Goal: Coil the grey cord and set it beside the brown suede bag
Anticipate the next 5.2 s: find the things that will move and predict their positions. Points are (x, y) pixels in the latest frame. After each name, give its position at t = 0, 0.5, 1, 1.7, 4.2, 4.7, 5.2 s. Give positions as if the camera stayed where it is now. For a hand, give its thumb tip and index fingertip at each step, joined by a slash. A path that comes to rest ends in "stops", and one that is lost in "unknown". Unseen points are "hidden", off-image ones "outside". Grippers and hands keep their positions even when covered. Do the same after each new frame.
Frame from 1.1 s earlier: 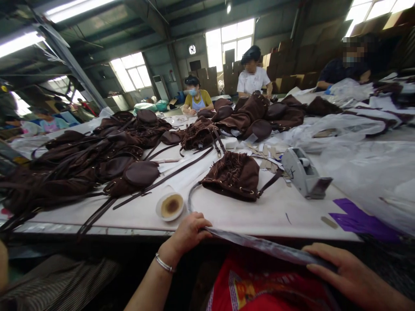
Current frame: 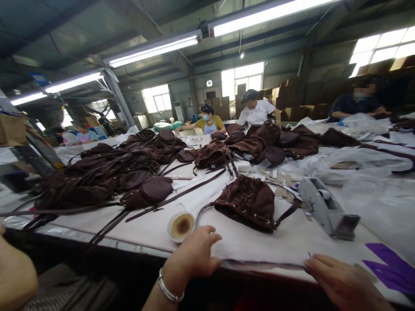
grey cord: (253, 263) (241, 251) (232, 242) (263, 239) hidden hidden (319, 279)
brown suede bag: (248, 202) (248, 194) (252, 184) stops
left hand: (219, 259)/(223, 240) (263, 232)/(256, 213) (289, 279)/(279, 262) (239, 230)/(241, 228) unknown

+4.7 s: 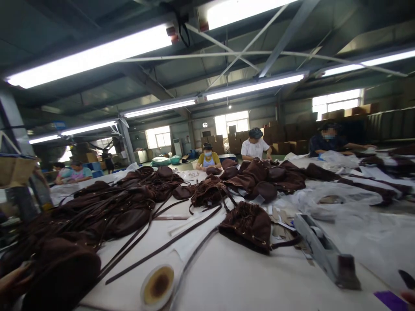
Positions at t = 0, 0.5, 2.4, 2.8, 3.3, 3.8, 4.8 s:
grey cord: hidden outside (215, 233) (193, 273) (185, 288) (179, 294) (178, 293)

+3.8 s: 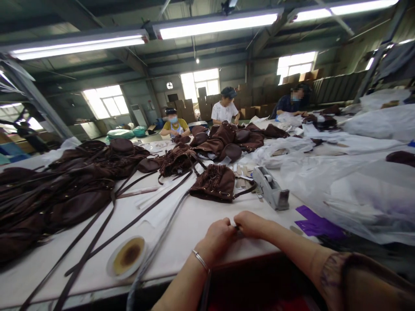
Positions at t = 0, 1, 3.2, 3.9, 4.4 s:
grey cord: (148, 262) (148, 261) (160, 232) (155, 264) (171, 275)
left hand: (236, 237)/(235, 236) (231, 236)/(233, 236) (236, 241)/(237, 236) (229, 247)/(232, 241) (232, 246)/(235, 238)

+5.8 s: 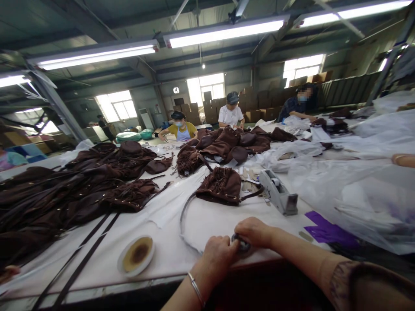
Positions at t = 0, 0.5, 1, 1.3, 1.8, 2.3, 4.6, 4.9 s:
grey cord: (241, 244) (233, 240) (233, 235) (237, 250) (233, 241) (234, 240) hidden (227, 236)
right hand: (241, 238)/(241, 239) (238, 237)/(241, 239) (238, 232)/(240, 233) (238, 243)/(238, 243) (239, 241)/(237, 240) (239, 238)/(243, 240) (258, 201)/(254, 201) (266, 226)/(268, 230)

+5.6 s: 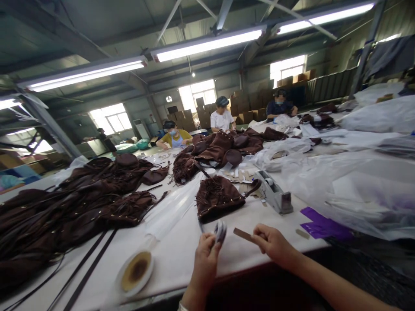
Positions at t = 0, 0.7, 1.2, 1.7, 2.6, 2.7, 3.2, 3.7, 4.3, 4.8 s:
grey cord: (220, 232) (224, 237) (227, 240) (230, 241) (235, 251) (237, 256) (238, 261) (242, 260) (242, 259) (246, 264)
small paper strip: (244, 235) (217, 236) (216, 242) (218, 241) (225, 244) (232, 249) (238, 247) (242, 258) (240, 257) (245, 263)
left hand: (221, 242)/(224, 243) (225, 247)/(228, 251) (228, 256)/(232, 254) (229, 255)/(231, 259) (233, 259)/(233, 265) (240, 264)/(240, 268) (244, 267)/(244, 268) (243, 265)/(244, 275) (244, 267)/(244, 273) (247, 269)/(247, 273)
right hand: (251, 235)/(256, 242) (225, 240)/(228, 246) (229, 249)/(226, 245) (233, 244)/(230, 247) (250, 268)/(240, 272) (249, 266)/(243, 273) (241, 254)/(241, 261) (241, 251)/(237, 253) (242, 255)/(245, 262) (246, 256)/(247, 262)

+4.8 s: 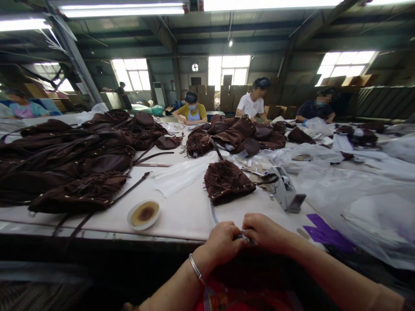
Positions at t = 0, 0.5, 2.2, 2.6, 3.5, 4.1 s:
grey cord: (246, 238) (239, 233) (253, 221) (247, 218) (242, 216) (242, 215)
small paper strip: (245, 237) (240, 232) (247, 227) (246, 222) (244, 225) (241, 221)
left hand: (246, 241)/(244, 244) (244, 240)/(239, 244) (255, 228)/(251, 235) (249, 226)/(249, 231) (244, 229)/(247, 232) (241, 223)/(244, 229)
right hand: (247, 231)/(246, 236) (247, 235)/(245, 237) (299, 200)/(301, 204) (273, 216)/(275, 224) (246, 224)/(254, 234) (246, 223)/(246, 230)

